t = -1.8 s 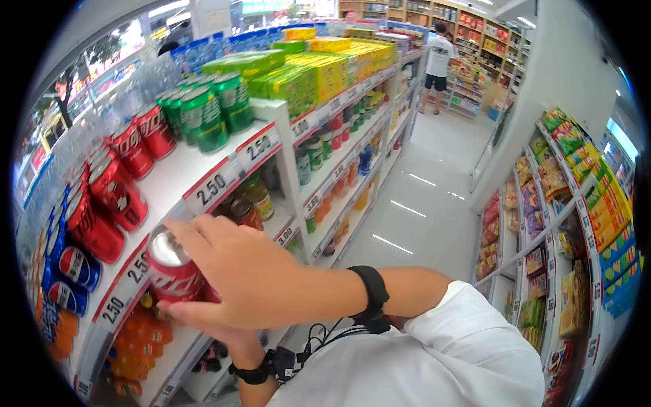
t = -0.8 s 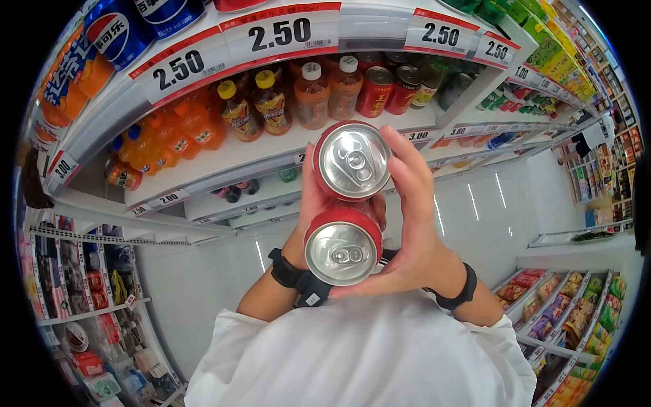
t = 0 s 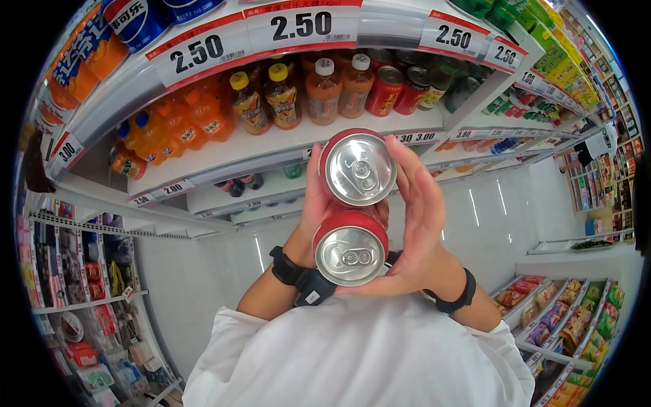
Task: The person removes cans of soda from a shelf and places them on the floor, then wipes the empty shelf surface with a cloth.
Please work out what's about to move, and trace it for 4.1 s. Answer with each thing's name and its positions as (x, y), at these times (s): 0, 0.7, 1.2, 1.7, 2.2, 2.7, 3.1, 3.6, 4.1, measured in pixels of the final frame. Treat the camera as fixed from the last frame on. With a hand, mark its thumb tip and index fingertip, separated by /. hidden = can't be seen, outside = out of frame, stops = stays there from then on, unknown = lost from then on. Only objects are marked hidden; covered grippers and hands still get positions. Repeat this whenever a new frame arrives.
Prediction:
red Coca-Cola can: (358, 169) (347, 161) (343, 148) (349, 153) (361, 166) (359, 150) (383, 155) (407, 184) (405, 193)
red Coca-Cola can: (350, 248) (343, 234) (347, 217) (352, 225) (356, 239) (378, 211) (411, 208) (447, 225) (435, 218)
left hand: (308, 150)/(375, 163) (305, 150)/(366, 153) (294, 141)/(353, 132) (301, 145)/(360, 138) (306, 155)/(368, 154) (309, 147)/(369, 145) (336, 152)/(389, 153) (389, 190)/(401, 162) (414, 192)/(409, 180)
right hand: (341, 282)/(411, 157) (332, 272)/(381, 148) (342, 241)/(330, 236) (343, 255)/(355, 249) (345, 271)/(383, 246) (354, 241)/(407, 169) (377, 230)/(419, 157) (443, 230)/(446, 168) (443, 201)/(434, 194)

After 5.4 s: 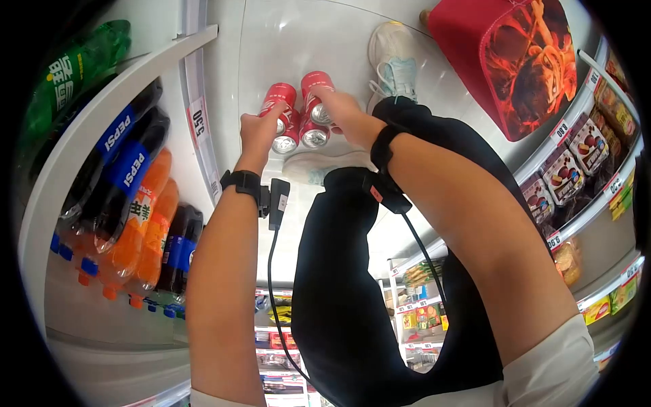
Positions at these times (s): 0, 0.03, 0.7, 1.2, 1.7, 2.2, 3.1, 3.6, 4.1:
left hand: (283, 100)/(269, 116) (282, 98)/(271, 115) (271, 92)/(255, 106) unknown

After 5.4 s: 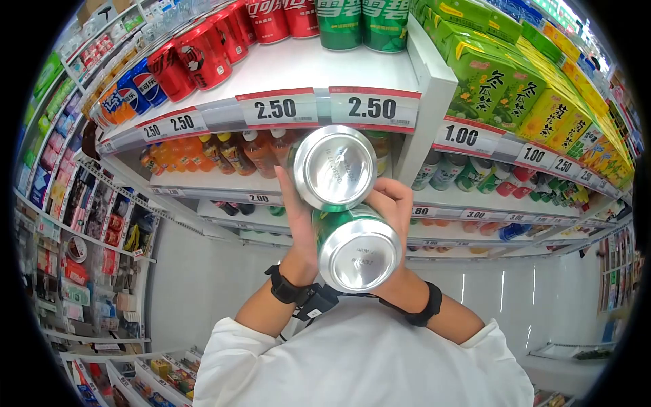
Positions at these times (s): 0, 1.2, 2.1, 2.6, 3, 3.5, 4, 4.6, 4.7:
green Sprite can: (357, 249) (372, 276) (414, 271) (406, 266) (414, 263) (436, 260) (446, 261) (480, 267) (488, 268)
green Sprite can: (334, 169) (362, 215) (337, 226) (378, 240) (390, 240) (401, 242) (407, 246) (439, 250) (447, 250)
left hand: (276, 168)/(331, 150) (318, 207)/(346, 174) (333, 213)/(331, 177) (398, 240)/(386, 205) (413, 238)/(399, 206) (407, 236)/(398, 202) (407, 243)/(405, 203) (379, 75)/(377, 62) outside
right hand: (323, 239)/(354, 185) (409, 246)/(365, 250) (431, 273)/(396, 233) (426, 275)/(395, 246) (432, 271)/(405, 245) (469, 260)/(428, 227) (482, 261)/(439, 224) (511, 264)/(471, 229) (518, 269)/(481, 230)

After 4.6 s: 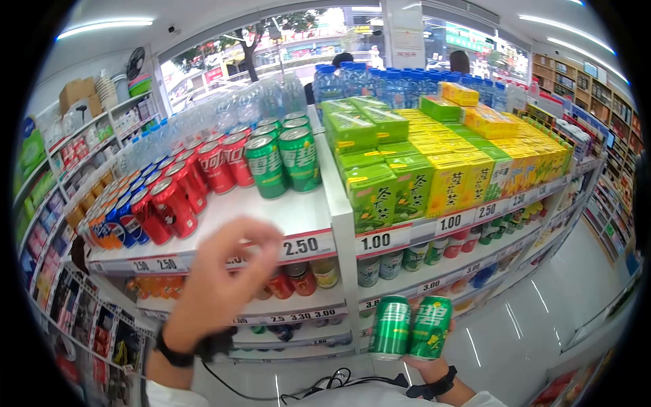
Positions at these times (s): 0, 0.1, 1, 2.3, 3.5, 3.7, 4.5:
green Sprite can: (430, 328) (437, 326) (448, 337) (440, 342) outside outside outside
green Sprite can: (391, 328) (397, 326) (411, 332) (403, 341) outside outside outside
green Sprite can: (267, 167) (267, 167) (272, 177) (275, 185) hidden hidden (296, 406)
green Sprite can: (300, 160) (300, 160) (301, 161) (304, 160) (240, 406) outside (298, 400)
left hand: (278, 251)/(279, 237) (260, 188)/(260, 185) (306, 144)/(286, 130) (311, 167)/(296, 131) outside/(240, 398) outside/(277, 403) (300, 404)/(298, 392)
right hand: (457, 314)/(409, 304) (463, 316)/(417, 302) (475, 330)/(433, 311) (462, 333)/(426, 320) outside outside outside

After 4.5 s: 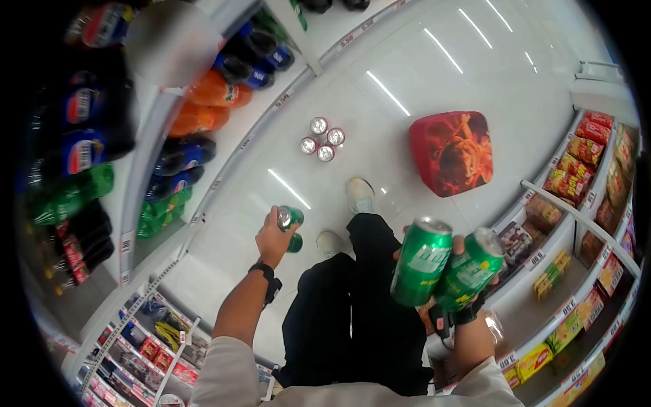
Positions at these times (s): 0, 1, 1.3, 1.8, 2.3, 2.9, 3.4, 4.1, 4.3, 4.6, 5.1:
green Sprite can: (469, 270) (383, 173) (379, 177) (355, 185) (327, 194) (336, 182) (325, 188) (307, 194) (298, 190) stops
green Sprite can: (421, 261) (362, 172) (358, 176) (336, 188) (314, 201) (308, 169) stops
green Sprite can: (293, 242) (287, 174) (284, 174) (279, 175) stops
green Sprite can: (289, 218) (287, 158) stops
left hand: (296, 224)/(276, 204) (293, 164)/(280, 149) (295, 166)/(282, 148) (293, 168)/(281, 151) (313, 201)/(317, 185) (303, 176)/(309, 169) (302, 171)/(310, 164) (305, 204)/(303, 186) (294, 199)/(295, 186) (290, 195)/(295, 182) (288, 185)/(294, 179)
right hand: (497, 268)/(457, 244) (399, 171)/(371, 157) (390, 178)/(368, 162) (363, 185)/(342, 175) (332, 195)/(313, 189) (334, 193)/(329, 172) (326, 194)/(319, 178) (309, 200)/(306, 177) (318, 195)/(313, 180) (330, 195)/(325, 184) (333, 194)/(328, 189)

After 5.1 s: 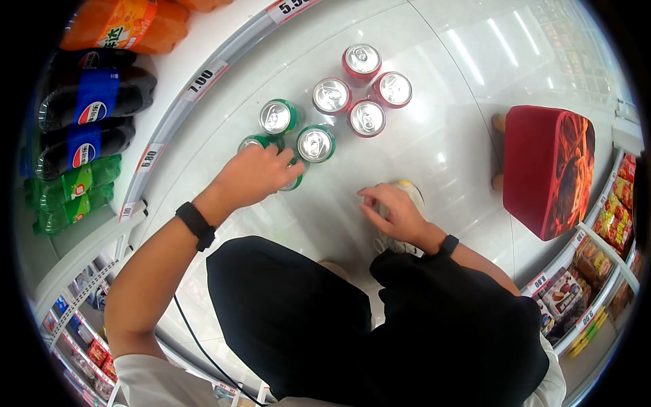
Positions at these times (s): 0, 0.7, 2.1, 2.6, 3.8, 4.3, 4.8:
left hand: (274, 172)/(288, 163) outside/(194, 406) unknown
right hand: (365, 205)/(360, 194) (590, 267)/(596, 258) unknown

